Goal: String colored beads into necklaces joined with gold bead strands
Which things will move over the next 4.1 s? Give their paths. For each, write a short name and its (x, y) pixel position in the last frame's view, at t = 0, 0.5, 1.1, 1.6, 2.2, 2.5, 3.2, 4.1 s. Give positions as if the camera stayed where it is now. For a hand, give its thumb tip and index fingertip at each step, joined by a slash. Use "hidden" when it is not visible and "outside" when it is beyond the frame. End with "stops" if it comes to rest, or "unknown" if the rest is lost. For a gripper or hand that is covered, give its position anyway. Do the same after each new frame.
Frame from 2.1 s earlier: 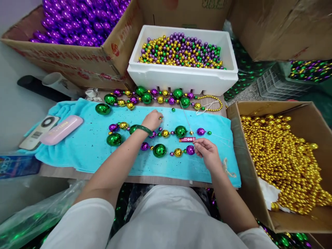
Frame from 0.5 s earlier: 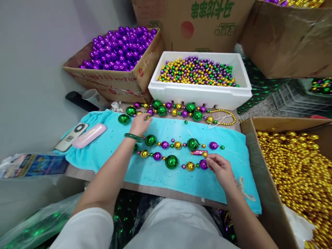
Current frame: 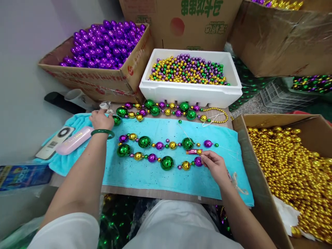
multicolored bead necklace on string: (167, 163) (165, 164) (166, 164) (166, 165) (169, 164) (170, 164) (170, 165) (153, 158)
long beading needle: (190, 140) (188, 141) (175, 148) (178, 149) (186, 151) (189, 153) (191, 154) (193, 157)
small gold bead: (199, 151) (198, 153) (191, 160) (192, 160) (194, 159) (197, 159) (199, 159) (202, 163)
large green bead: (115, 120) (114, 121) (154, 130) (155, 130) (173, 140) (178, 140) (180, 142) (180, 148)
left hand: (111, 115)/(106, 110) (123, 120)/(119, 117) (147, 123)/(157, 127) (146, 124)/(159, 128) (169, 139)/(168, 132) (172, 140)/(174, 132) (175, 144)/(177, 133) (179, 151)/(178, 138)
right hand: (200, 155)/(200, 158) (199, 157)/(200, 158) (194, 164)/(193, 167) (195, 164)/(195, 167) (197, 162)/(196, 165) (200, 162)/(200, 165) (202, 161)/(202, 164) (204, 166)/(205, 169)

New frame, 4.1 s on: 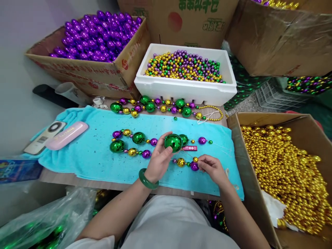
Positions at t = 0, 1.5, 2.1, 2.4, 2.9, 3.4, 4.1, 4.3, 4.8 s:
multicolored bead necklace on string: (146, 154) (161, 159) stops
long beading needle: (187, 154) (175, 139) (175, 139) (173, 139) (173, 139) (173, 139) (178, 142) (175, 134) (177, 134)
small gold bead: (195, 159) (193, 155) (193, 157) (193, 157) (191, 156) (192, 156) (190, 153) (194, 153) (192, 152)
large green bead: (173, 143) (185, 148) (185, 150) (184, 149) (183, 148) (184, 149) (182, 145) stops
small purple bead: hidden (163, 127) (163, 129) (163, 129) (163, 128) (162, 128) (174, 136) (180, 138) (176, 139)
medium gold bead: (134, 113) (134, 113) (134, 113) (134, 113) (134, 113) (134, 113) (134, 113) (134, 113) (142, 115)
left hand: (172, 146)/(171, 134) (162, 127)/(166, 124) (161, 128)/(164, 123) (162, 129)/(162, 125) (163, 130)/(161, 122) (162, 129)/(160, 122) (177, 141)/(176, 127) (161, 128)/(161, 121) (147, 118)/(143, 113)
right hand: (197, 162)/(198, 165) (195, 159)/(196, 163) (195, 160)/(196, 164) (194, 160)/(195, 163) (194, 159)/(195, 163) (195, 159)/(195, 163) (191, 155)/(193, 157) (194, 155)/(195, 156) (194, 154)/(195, 157)

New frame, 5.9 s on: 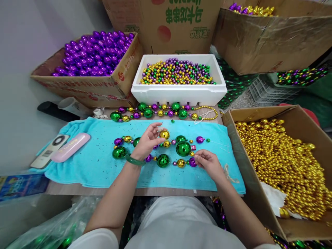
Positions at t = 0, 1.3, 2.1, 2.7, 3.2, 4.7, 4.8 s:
multicolored bead necklace on string: (163, 160) (164, 162) (168, 171) (148, 158) (159, 167) (153, 164) (149, 160)
long beading needle: (173, 138) (180, 140) (198, 131) (202, 125) (197, 120) hidden hidden
small gold bead: (192, 154) hidden hidden hidden hidden (187, 160) (185, 154)
large green bead: (183, 148) (184, 148) (186, 156) (197, 155) (198, 153) (196, 156) (194, 152)
small purple bead: (174, 142) hidden hidden hidden hidden (206, 151) (205, 148)
medium gold bead: (164, 134) (184, 143) (194, 153) (199, 136) (198, 134) (211, 149) (213, 147)
left hand: (164, 139)/(161, 126) (179, 137)/(179, 136) (196, 137)/(200, 131) (188, 147)/(187, 145) (201, 153)/(198, 146) (154, 171)/(155, 165) (147, 168)/(149, 162)
right hand: (194, 155)/(196, 157) (197, 154)/(196, 154) (194, 141)/(194, 144) (203, 131)/(202, 132) (196, 127)/(197, 130) (220, 142)/(221, 145) (221, 142)/(222, 145)

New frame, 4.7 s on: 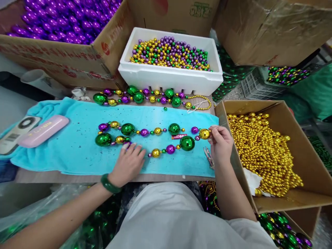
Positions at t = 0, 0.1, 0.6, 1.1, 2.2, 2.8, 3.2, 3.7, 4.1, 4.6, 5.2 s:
multicolored bead necklace on string: (143, 150) (138, 147) (143, 147) (131, 146) (138, 144) (122, 144) (122, 144) (123, 145) (119, 149) (124, 151) (121, 156)
long beading needle: hidden hidden (215, 131) (215, 126) (196, 124) (180, 126) (179, 127) (184, 131) (194, 123) (203, 119) (249, 122)
small gold bead: (178, 147) (176, 141) (171, 145) hidden (162, 145) (162, 146) (162, 147) hidden hidden hidden (168, 153)
large green bead: (187, 143) (186, 139) (178, 147) hidden (170, 146) (170, 148) (170, 148) (170, 147) (169, 153) (174, 150) (180, 152)
small purple bead: (197, 138) (197, 135) (186, 147) hidden (179, 147) (181, 148) (180, 149) hidden hidden hidden (193, 151)
medium gold bead: (204, 133) (205, 133) (192, 144) (181, 146) (186, 148) (186, 149) (186, 149) (184, 147) (182, 147) (186, 151) (203, 151)
small green bead: (165, 109) (165, 109) (165, 109) (165, 109) (165, 107) (171, 109) (170, 110) (182, 124) (186, 135) (193, 150) (215, 152)
left hand: (143, 158)/(145, 152) (136, 155)/(138, 149) (145, 153)/(146, 141) (184, 150)/(186, 143) (169, 110)/(171, 108) (169, 110)/(171, 106) (167, 109)/(167, 107) (183, 124)/(181, 119) (195, 132)/(195, 134) (173, 155)/(173, 143) (152, 154)/(152, 152)
right hand: (212, 129)/(212, 132) (213, 130)/(213, 133) (208, 133)/(207, 136) (204, 132)/(201, 132) (194, 139)/(193, 140) (188, 141)/(185, 142) (187, 142)/(184, 143) (186, 141)/(186, 142) (189, 143)/(188, 138) (201, 141)/(198, 141) (233, 141)/(231, 141)

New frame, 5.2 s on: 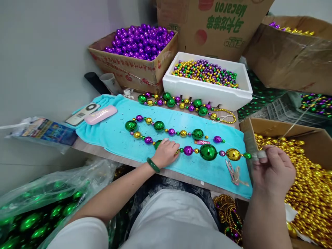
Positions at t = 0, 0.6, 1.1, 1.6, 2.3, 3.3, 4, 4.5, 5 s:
multicolored bead necklace on string: (156, 144) (141, 134) (157, 136) (152, 136) (140, 134) (149, 133) (154, 132) (177, 133) (159, 133)
long beading needle: (288, 131) (267, 137) (286, 127) (302, 135) (251, 129) (274, 135) outside (302, 91) (257, 81)
small gold bead: (197, 151) (169, 142) hidden hidden hidden hidden hidden hidden hidden
large green bead: (208, 152) (177, 143) (173, 144) (150, 141) (151, 139) (155, 137) (142, 137) (152, 137) (147, 137)
small purple bead: (222, 153) (185, 145) hidden hidden hidden hidden hidden hidden hidden
medium gold bead: (233, 154) (196, 141) hidden hidden (164, 142) hidden hidden (193, 147) (172, 147)
small green bead: (247, 156) (198, 147) hidden hidden (171, 153) hidden hidden (182, 145) (176, 145)
left hand: (177, 151)/(177, 149) (150, 145)/(147, 140) (202, 154)/(201, 152) (174, 150)/(177, 149) (120, 123)/(109, 118) (172, 152)/(172, 152) (160, 150)/(162, 151) (214, 151)/(216, 145) (213, 153)/(211, 156)
right hand: (268, 148)/(266, 148) (259, 147)/(256, 148) (269, 148)/(263, 148) (282, 151)/(277, 152) (245, 144)/(246, 142) (265, 146)/(262, 147) outside (279, 132)/(271, 134) (246, 118)/(239, 122)

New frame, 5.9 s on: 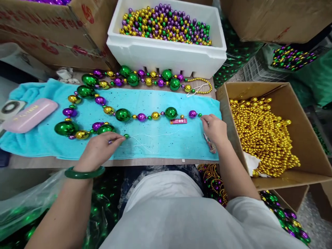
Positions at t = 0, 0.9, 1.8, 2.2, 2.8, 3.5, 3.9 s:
multicolored bead necklace on string: (98, 127) (131, 116) stops
short gold bead strand: hidden hidden hidden hidden (296, 156) (210, 147) (205, 143)
small thread snips: (210, 145) (210, 145) (210, 145) (210, 145) (210, 145) (208, 139) (211, 132)
left hand: (124, 138)/(124, 140) (173, 143)/(173, 137) (202, 140)/(201, 137) (206, 141)/(206, 137) (301, 142)/(285, 139) (196, 135)/(192, 135) (196, 135)/(194, 136)
right hand: (203, 120)/(201, 120) (239, 123)/(233, 122) (238, 132)/(238, 136) (251, 128)/(252, 132) unknown

